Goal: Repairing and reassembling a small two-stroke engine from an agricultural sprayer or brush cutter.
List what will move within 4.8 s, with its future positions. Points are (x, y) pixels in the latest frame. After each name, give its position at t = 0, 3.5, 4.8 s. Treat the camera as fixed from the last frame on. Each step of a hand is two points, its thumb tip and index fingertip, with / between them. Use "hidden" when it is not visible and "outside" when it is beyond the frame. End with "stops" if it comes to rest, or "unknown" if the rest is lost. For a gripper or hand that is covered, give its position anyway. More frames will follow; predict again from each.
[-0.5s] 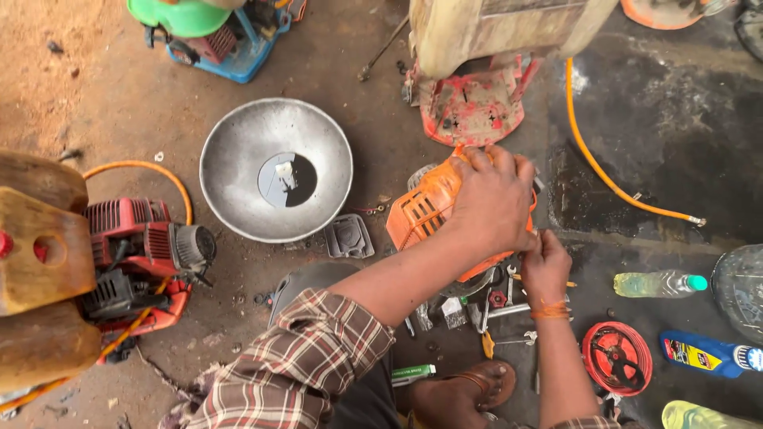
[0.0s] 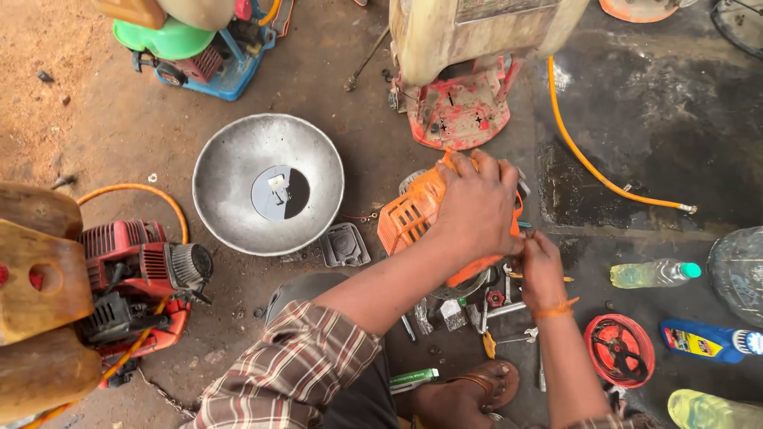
orange two-stroke engine: (441, 218) (454, 193) (449, 194)
left hand: (518, 248)/(493, 163) (427, 190)/(410, 165) (448, 230)/(417, 160)
right hand: (522, 239)/(517, 240) (589, 281)/(590, 278) (450, 250)/(463, 245)

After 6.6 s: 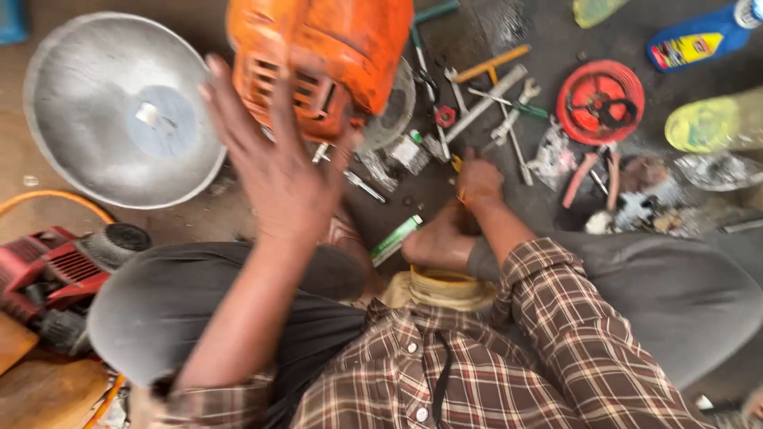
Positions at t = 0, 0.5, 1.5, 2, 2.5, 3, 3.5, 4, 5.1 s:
orange two-stroke engine: (320, 60) (306, 52) (307, 61) (313, 65) (313, 60) (312, 67) (315, 71) (314, 72) (318, 76)
yellow flag-handled screwdriver key: (458, 163) (482, 126) (427, 147) (432, 138) (434, 134) (431, 141) (435, 141) (429, 146) (428, 147)
left hand: (358, 133)/(275, 73) (358, 125)/(224, 108) (359, 134)/(219, 111) (360, 132)/(222, 111) (358, 130)/(225, 109) (359, 132)/(225, 111) (360, 133)/(229, 115) (360, 133)/(232, 114) (359, 136)/(235, 114)
right hand: (459, 170)/(468, 156) (483, 143)/(483, 127) (427, 160)/(423, 143) (438, 152)/(432, 124) (460, 135)/(447, 129) (450, 154)/(449, 133) (448, 152)/(444, 142) (447, 150)/(445, 128) (446, 151)/(444, 129)

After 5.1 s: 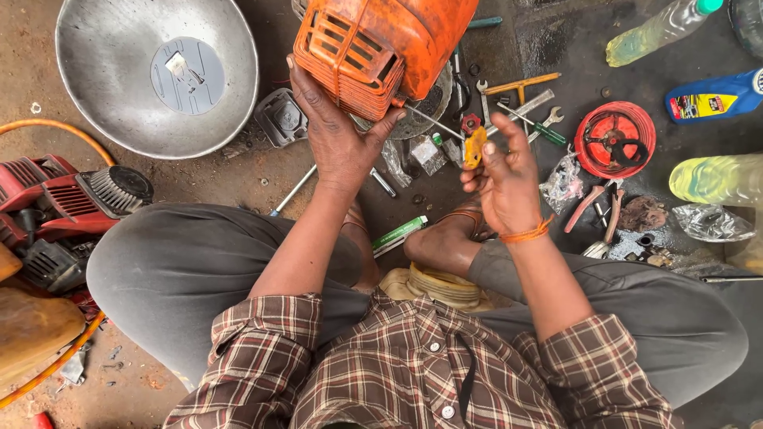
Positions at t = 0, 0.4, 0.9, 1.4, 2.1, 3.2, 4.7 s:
orange two-stroke engine: (381, 48) (384, 45) (388, 47) (388, 48) (389, 46) (391, 5) (393, 10)
yellow flag-handled screwdriver key: (466, 142) (468, 141) (472, 139) (473, 141) (471, 142) (472, 139) (478, 154)
left hand: (404, 117)/(291, 68) (405, 116)/(292, 67) (408, 115)/(296, 65) (414, 115)/(297, 65) (411, 113)/(300, 61) (414, 110)/(283, 55) (412, 122)/(285, 54)
right hand: (484, 148)/(485, 127) (488, 153)/(493, 130) (477, 150)/(477, 131) (473, 156)/(484, 131) (485, 144)/(474, 152) (489, 152)/(493, 122) (494, 161)/(495, 139)

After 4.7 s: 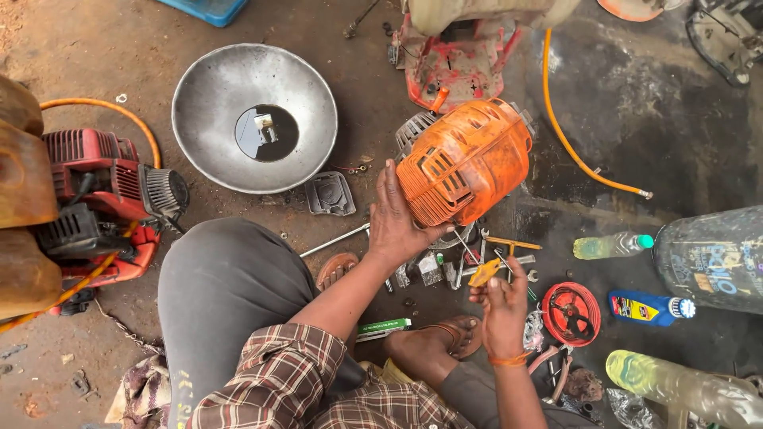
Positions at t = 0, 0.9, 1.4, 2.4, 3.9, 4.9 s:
orange two-stroke engine: (465, 164) (467, 169) (471, 175) (466, 165) (452, 171) (493, 190)
yellow flag-handled screwdriver key: (482, 269) (486, 275) (485, 277) (487, 263) (438, 265) (572, 293)
left hand: (450, 232)/(385, 162) (452, 236)/(391, 166) (451, 240)/(396, 166) (452, 231)/(393, 162) (418, 199)/(397, 146) outside
right hand: (493, 277)/(495, 263) (495, 280)/(489, 277) (484, 283)/(497, 270) (490, 266)/(495, 246) (435, 266)/(440, 247) (566, 291)/(571, 274)

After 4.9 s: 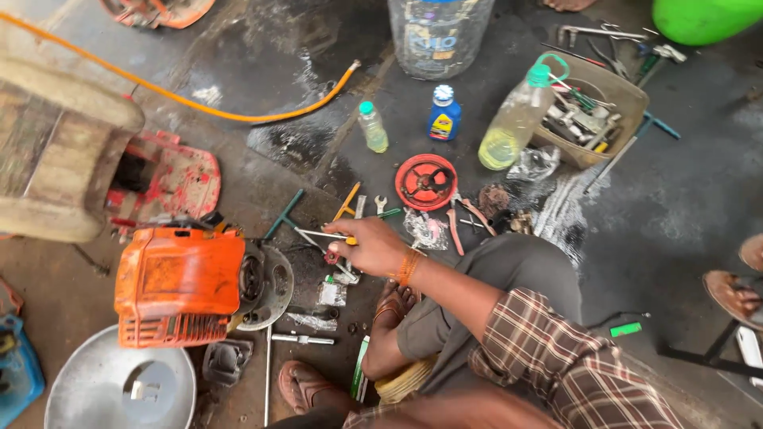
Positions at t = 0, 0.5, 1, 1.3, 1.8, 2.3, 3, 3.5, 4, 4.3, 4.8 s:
orange two-stroke engine: (188, 286) (188, 286) (188, 286) (188, 286) (184, 278) (196, 260) (210, 258) (212, 266) (189, 271) (186, 270) (183, 257)
yellow flag-handled screwdriver key: (341, 238) (341, 235) (342, 239) (341, 243) (321, 256) (300, 230) (301, 237) (299, 245) (297, 243) stops
right hand: (330, 247)/(326, 229) (332, 246)/(324, 229) (331, 249)/(327, 232) (329, 255)/(327, 238) (312, 261)/(301, 250) (293, 237)/(286, 226) (294, 239)/(284, 230) (286, 248)/(293, 249) (291, 252)/(308, 228) (295, 252)/(300, 250) (441, 46)/(471, 20)

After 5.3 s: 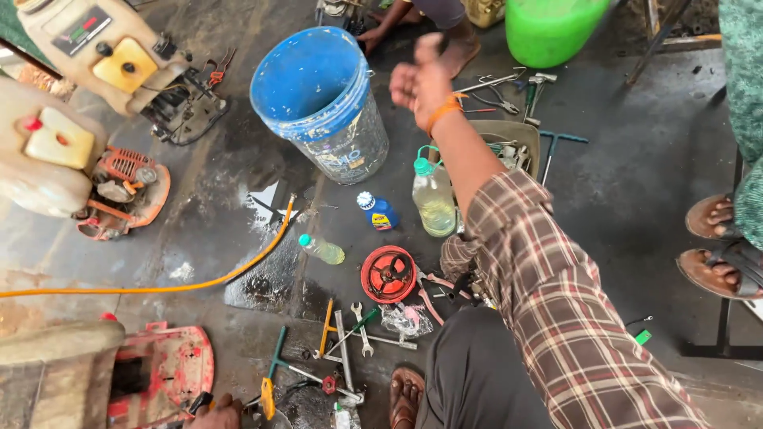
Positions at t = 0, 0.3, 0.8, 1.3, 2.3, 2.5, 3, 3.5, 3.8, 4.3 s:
yellow flag-handled screwdriver key: (267, 398) (267, 398) (267, 398) (264, 393) (265, 402) (260, 391) (262, 394) (253, 392) (256, 400) (253, 391)
left hand: (234, 415)/(238, 403) (236, 398)/(239, 387) (234, 412)/(233, 402) (228, 408)/(229, 404) (228, 412)/(228, 413) (229, 409)/(227, 412) (229, 409)/(228, 413) (227, 406)/(226, 409) (233, 412)/(232, 412) (232, 408)/(231, 416)
right hand: (420, 57)/(410, 54) (378, 119)/(384, 67) (293, 344)/(263, 330) (274, 403)/(259, 384) (270, 388)/(275, 387) (273, 384)/(277, 374) (268, 380)/(278, 387) (259, 395)/(257, 377) (259, 410)/(261, 382) (273, 398)/(246, 385)

